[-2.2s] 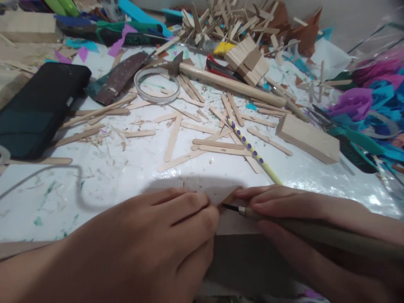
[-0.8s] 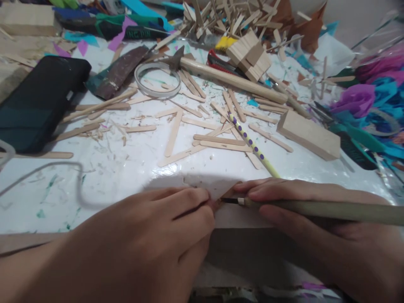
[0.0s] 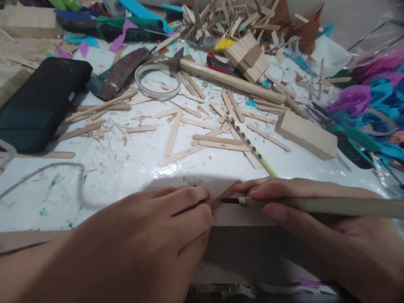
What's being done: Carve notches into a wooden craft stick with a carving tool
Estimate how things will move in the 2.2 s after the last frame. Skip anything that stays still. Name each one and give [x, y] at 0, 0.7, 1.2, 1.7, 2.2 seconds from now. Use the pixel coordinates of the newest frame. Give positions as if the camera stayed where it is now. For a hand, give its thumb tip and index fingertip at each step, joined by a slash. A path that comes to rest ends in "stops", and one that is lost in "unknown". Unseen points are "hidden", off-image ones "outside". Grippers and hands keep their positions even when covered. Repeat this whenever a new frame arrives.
left hand: [213, 244]/[209, 244] [207, 236]/[210, 242] [215, 235]/[210, 241] [214, 240]/[208, 245] [216, 238]/[209, 243]

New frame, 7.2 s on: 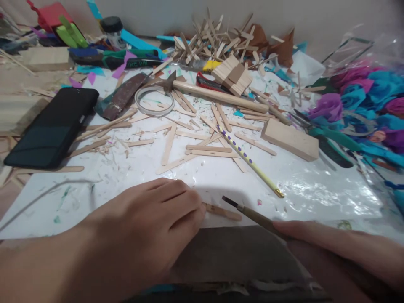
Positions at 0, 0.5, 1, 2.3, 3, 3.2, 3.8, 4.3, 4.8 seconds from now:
wooden-handled carving tool: hidden hidden [295, 179] [299, 178] [282, 187] [274, 182] [272, 181] [273, 184] [274, 184]
notched wooden craft stick: [216, 210] [211, 215] [215, 210] [212, 204] [204, 198] [204, 197] stops
left hand: [190, 225]/[203, 217] [195, 232]/[209, 219] [209, 214]/[207, 199] [221, 213]/[206, 195] [206, 216]/[207, 188] [205, 217]/[207, 186] [203, 212]/[207, 186] stops

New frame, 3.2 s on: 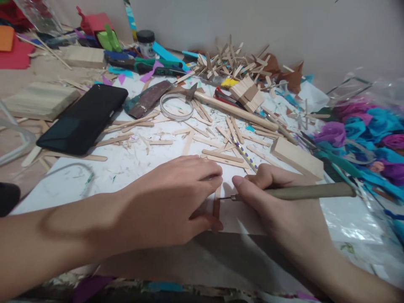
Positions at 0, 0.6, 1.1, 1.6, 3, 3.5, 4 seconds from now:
left hand: [217, 221]/[220, 191] [216, 216]/[220, 191] [215, 214]/[219, 191] [216, 214]/[217, 193] [217, 212]/[211, 198] [220, 213]/[212, 198] [220, 214]/[216, 195]
right hand: [235, 176]/[257, 208] [238, 181]/[262, 207] [246, 189]/[276, 212] [242, 185]/[265, 213] [243, 184]/[269, 211] [244, 189]/[268, 213] [244, 184]/[270, 213]

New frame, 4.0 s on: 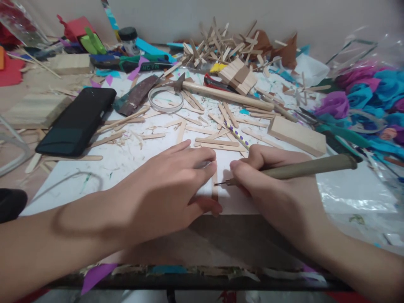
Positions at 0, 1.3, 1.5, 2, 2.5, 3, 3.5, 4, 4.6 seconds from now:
wooden-handled carving tool: [287, 172] [287, 170] [284, 171] [289, 171] [320, 159] [323, 155] [319, 154] [322, 153] [325, 153]
plain wooden craft stick: [217, 141] [217, 141] [217, 141] [217, 141] [217, 141] [215, 138] [207, 143] [201, 132] [203, 140]
left hand: [218, 198]/[212, 180] [215, 198]/[212, 181] [215, 197]/[209, 184] [216, 199]/[214, 179] [209, 193]/[212, 187] [195, 144]/[199, 151] [196, 144]/[188, 149] [183, 136]/[180, 134] [185, 151]/[182, 159]
right hand: [237, 165]/[264, 189] [236, 166]/[261, 188] [235, 167]/[261, 190] [239, 168]/[267, 188] [253, 143]/[279, 177] [257, 136]/[280, 165] [261, 133]/[257, 135] [259, 134]/[276, 160] [259, 135]/[280, 165]

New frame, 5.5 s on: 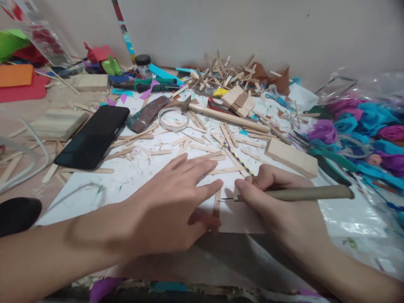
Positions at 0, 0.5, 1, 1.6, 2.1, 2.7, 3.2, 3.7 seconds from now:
wooden-handled carving tool: [290, 194] [281, 194] [302, 189] [284, 169] [270, 172] [262, 177] [253, 185] [270, 184]
notched wooden craft stick: [217, 205] [216, 206] [215, 206] [222, 205] [218, 214] stops
left hand: [208, 217]/[223, 186] [207, 218]/[222, 191] [207, 199]/[211, 195] [194, 195]/[201, 206] [193, 226]/[209, 205] [206, 218]/[207, 210] [203, 217]/[197, 226] [201, 219]/[197, 224]
right hand: [234, 179]/[261, 206] [230, 183]/[254, 210] [239, 172]/[256, 196] [240, 180]/[248, 196] [223, 183]/[233, 190] [222, 194]/[228, 211] [216, 196]/[230, 212] [236, 179]/[258, 192]

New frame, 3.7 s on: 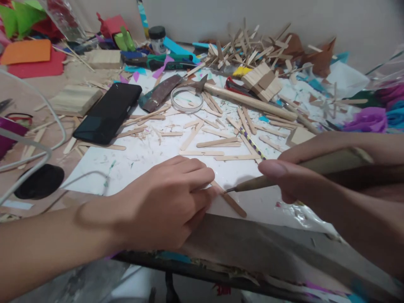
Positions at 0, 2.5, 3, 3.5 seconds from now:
wooden-handled carving tool: [297, 171] hidden hidden [272, 161]
left hand: [210, 202]/[205, 207] [211, 193]/[210, 200] [209, 198]/[219, 194] [213, 199]/[207, 205]

